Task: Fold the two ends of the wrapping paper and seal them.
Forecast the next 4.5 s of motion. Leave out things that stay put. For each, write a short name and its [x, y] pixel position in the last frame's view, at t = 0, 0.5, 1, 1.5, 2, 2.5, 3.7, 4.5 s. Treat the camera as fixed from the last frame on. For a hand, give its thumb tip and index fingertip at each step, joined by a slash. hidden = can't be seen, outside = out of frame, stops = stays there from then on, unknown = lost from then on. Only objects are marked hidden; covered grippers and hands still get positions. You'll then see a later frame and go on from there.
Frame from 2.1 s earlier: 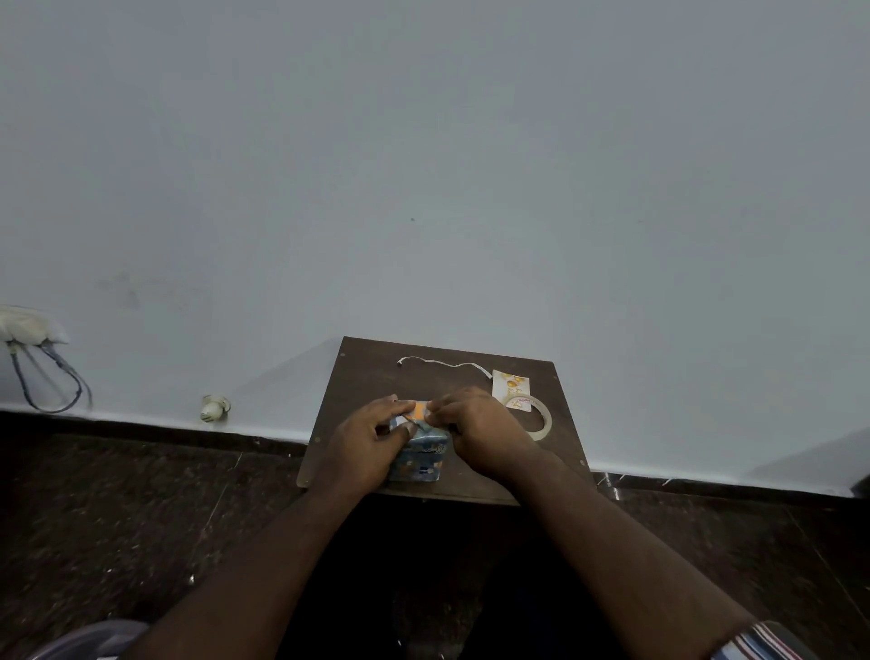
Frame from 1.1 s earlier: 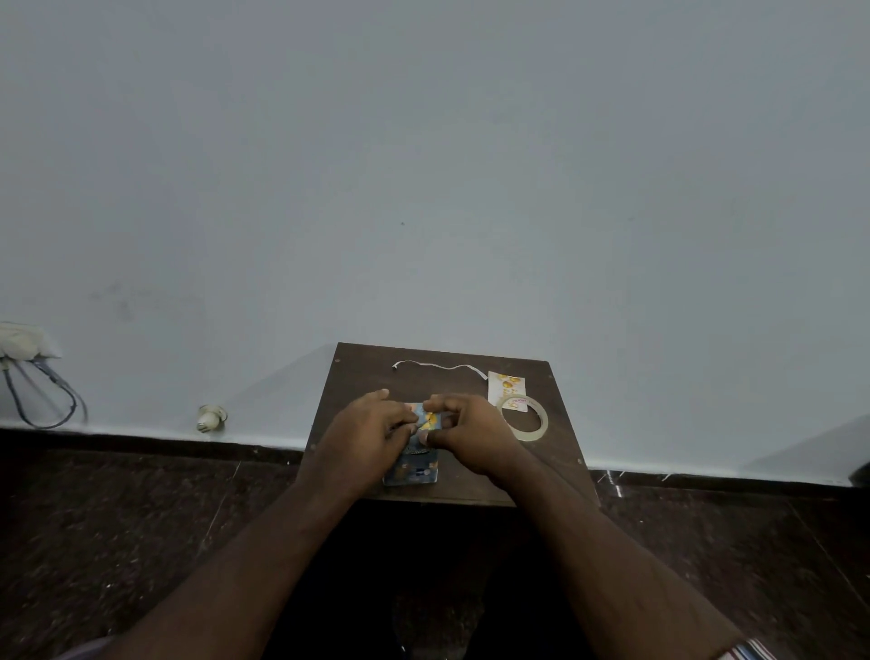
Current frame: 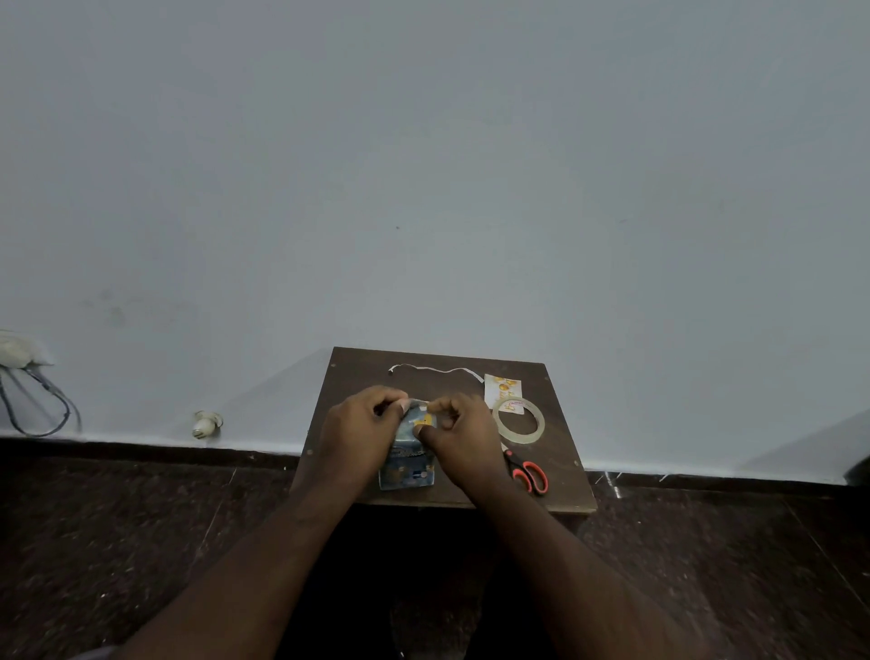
left hand: [401, 400]/[407, 398] [400, 419]/[400, 426] [406, 415]/[409, 419] [411, 417]/[415, 420] [413, 416]/[416, 419] [406, 431]/[402, 405] [408, 446]/[403, 405] [404, 432]/[403, 403]
right hand: [417, 428]/[427, 408] [421, 432]/[425, 438] [424, 417]/[421, 406] [421, 415]/[416, 414] [422, 417]/[417, 419] [431, 422]/[430, 408] [438, 432]/[417, 421] [420, 438]/[421, 408]

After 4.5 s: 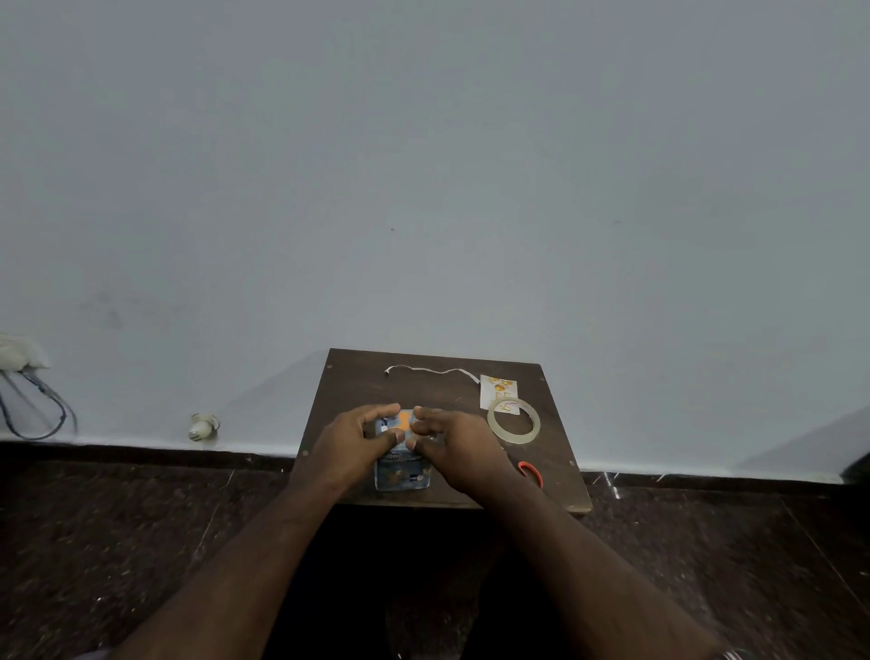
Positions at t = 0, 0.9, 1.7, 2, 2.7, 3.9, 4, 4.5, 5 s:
box in blue patterned wrapping paper: [402, 452] [412, 401] [424, 395] [423, 398] [394, 412] stops
roll of clear tape: [514, 420] [514, 420] [510, 408] [492, 390] [428, 420] [410, 457] [409, 458] [407, 464] [406, 473]
left hand: [399, 433]/[398, 404] [403, 391]/[401, 370] [405, 392]/[418, 383] [401, 389]/[419, 382] [417, 428]/[427, 389] [422, 426]/[435, 413] [422, 421]/[431, 413] [414, 411]/[425, 407] [412, 425]/[422, 399]
right hand: [414, 438]/[416, 409] [419, 401]/[418, 384] [513, 430]/[503, 423] [494, 414]/[499, 400] [462, 412]/[454, 414] [430, 408]/[431, 369] [421, 438]/[429, 381] [396, 464]/[401, 411] [409, 451]/[406, 412]

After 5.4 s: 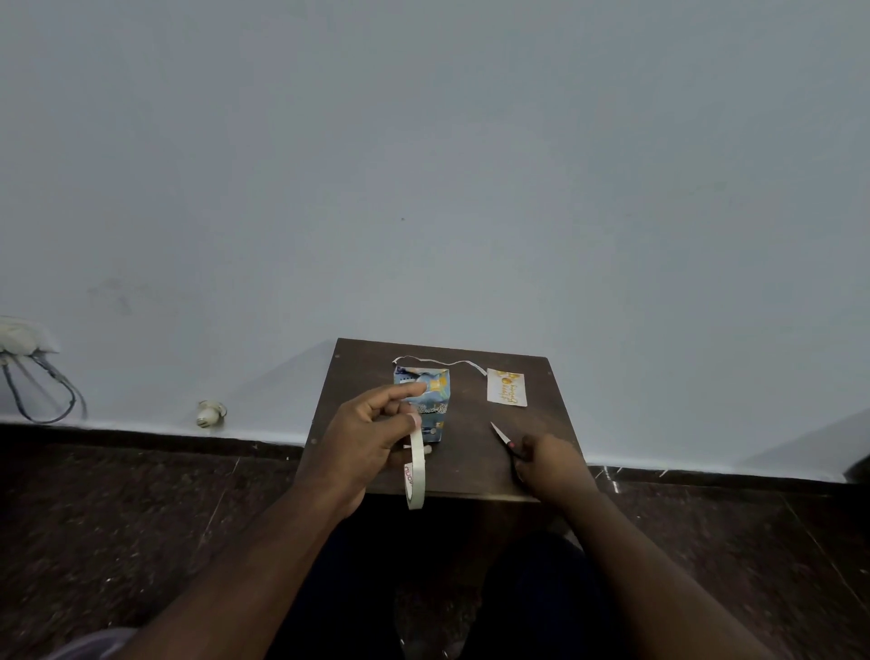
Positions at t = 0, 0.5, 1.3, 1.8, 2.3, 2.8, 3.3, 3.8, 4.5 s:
roll of clear tape: [415, 468] [410, 469] [406, 466] [407, 462] [408, 463] [400, 458] [403, 454] [412, 447] [419, 436]
red and black scissors: [513, 450] [512, 453] [460, 425] [458, 414] [458, 411] [458, 423] [501, 451] hidden hidden
left hand: [417, 419]/[427, 387] [414, 416]/[423, 390] [411, 419]/[420, 389] [411, 421]/[421, 389] [414, 423]/[421, 388] [401, 416]/[409, 376] [402, 409]/[400, 370] [416, 408]/[401, 359] [420, 410]/[401, 353]
right hand: [522, 455]/[522, 467] [517, 461]/[526, 463] [488, 439]/[469, 422] [484, 422]/[463, 405] [480, 416]/[461, 400] [482, 430]/[465, 418] [512, 460]/[518, 464] [425, 407]/[419, 387] [426, 398]/[412, 381]

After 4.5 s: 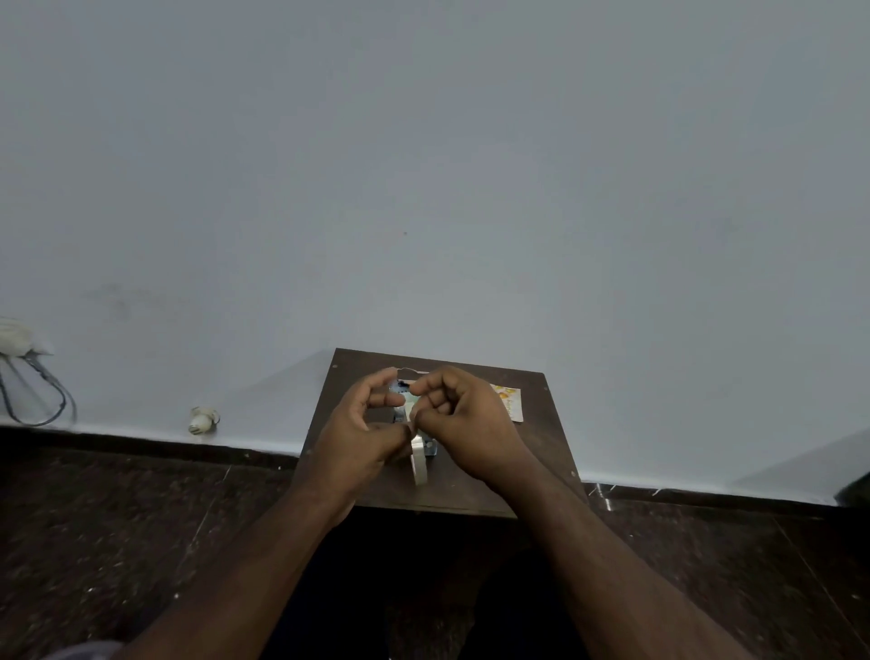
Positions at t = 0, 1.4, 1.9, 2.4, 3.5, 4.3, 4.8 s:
roll of clear tape: [417, 452] [398, 422] [443, 400] [512, 423] stops
left hand: [418, 426]/[401, 368] [390, 408]/[376, 379] [418, 409]/[404, 381] [415, 443]/[416, 395] [408, 396]/[386, 363] [398, 390]/[390, 367] [411, 395]/[393, 366]
right hand: [425, 413]/[412, 396] [414, 414]/[421, 405] [456, 438]/[451, 430] [529, 453]/[518, 448] [437, 396]/[424, 387] [442, 400]/[428, 398] [431, 402]/[434, 385]

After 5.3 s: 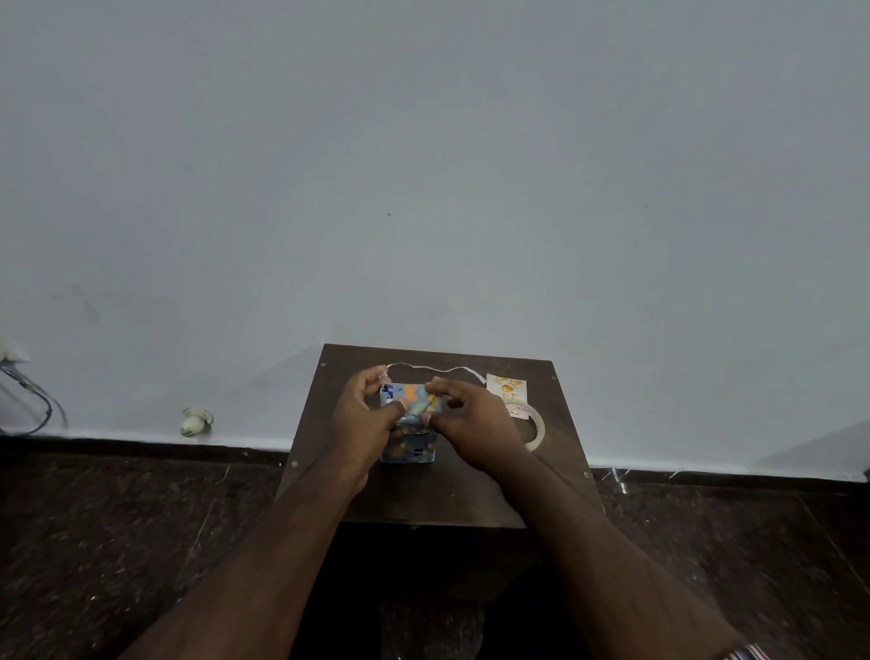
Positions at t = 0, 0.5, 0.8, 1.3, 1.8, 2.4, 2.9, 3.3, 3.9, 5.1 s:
left hand: [403, 400]/[386, 367] [406, 410]/[398, 367] [408, 408]/[401, 365] [410, 401]/[399, 362] [405, 414]/[416, 406] [402, 419]/[413, 404] [412, 415]/[413, 406] [409, 419]/[411, 406] [413, 421]/[418, 414] [396, 436]/[400, 406]
right hand: [427, 415]/[429, 382] [423, 411]/[429, 389] [423, 390]/[425, 367] [409, 385]/[412, 376] [443, 425]/[444, 417] [420, 441]/[424, 435] [420, 440]/[424, 436] [415, 442]/[424, 441] [414, 439]/[430, 442] [440, 418]/[422, 439]

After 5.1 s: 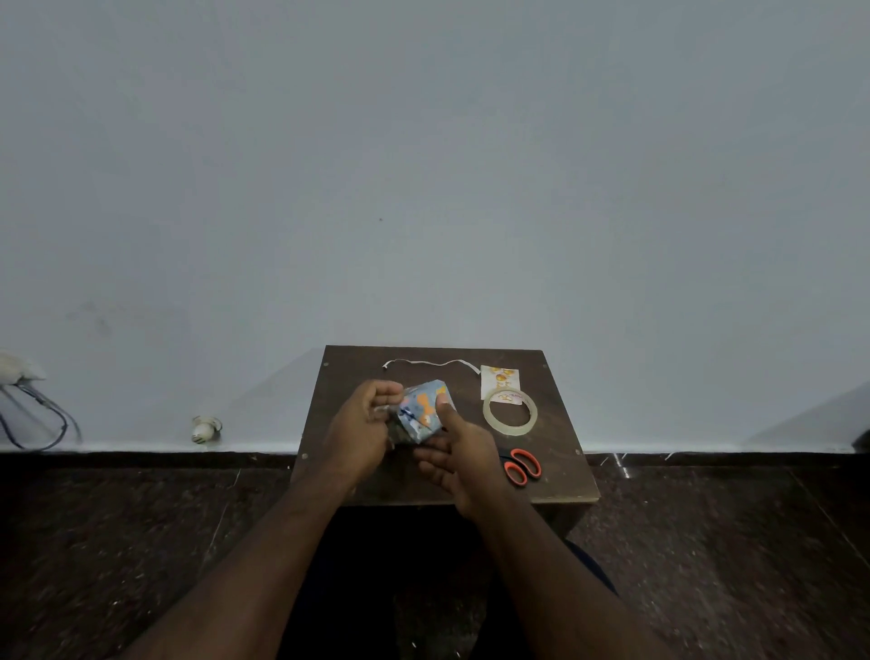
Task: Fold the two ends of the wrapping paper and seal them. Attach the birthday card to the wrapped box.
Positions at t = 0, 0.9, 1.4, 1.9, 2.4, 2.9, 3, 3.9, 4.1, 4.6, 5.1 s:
box in blue patterned wrapping paper: [421, 414] [417, 432] [420, 430] [423, 423] [421, 422] [421, 423] [419, 425] [412, 444] stops
white and gold birthday card: [500, 385] [500, 385] [500, 385] [495, 384] [476, 369] [420, 413] [419, 414] [410, 434] stops
left hand: [397, 422]/[400, 393] [378, 439]/[380, 417] [414, 449]/[380, 395] [414, 439]/[385, 388] [415, 440]/[384, 390] [402, 443]/[385, 395] [397, 442]/[385, 398] [385, 444]/[389, 408] stops
right hand: [437, 402]/[421, 423] [453, 421]/[452, 439] [496, 380]/[508, 382] [476, 396]/[506, 377] [499, 370]/[497, 360] [431, 430]/[447, 414] [425, 427]/[445, 414] [430, 453]/[442, 413] stops

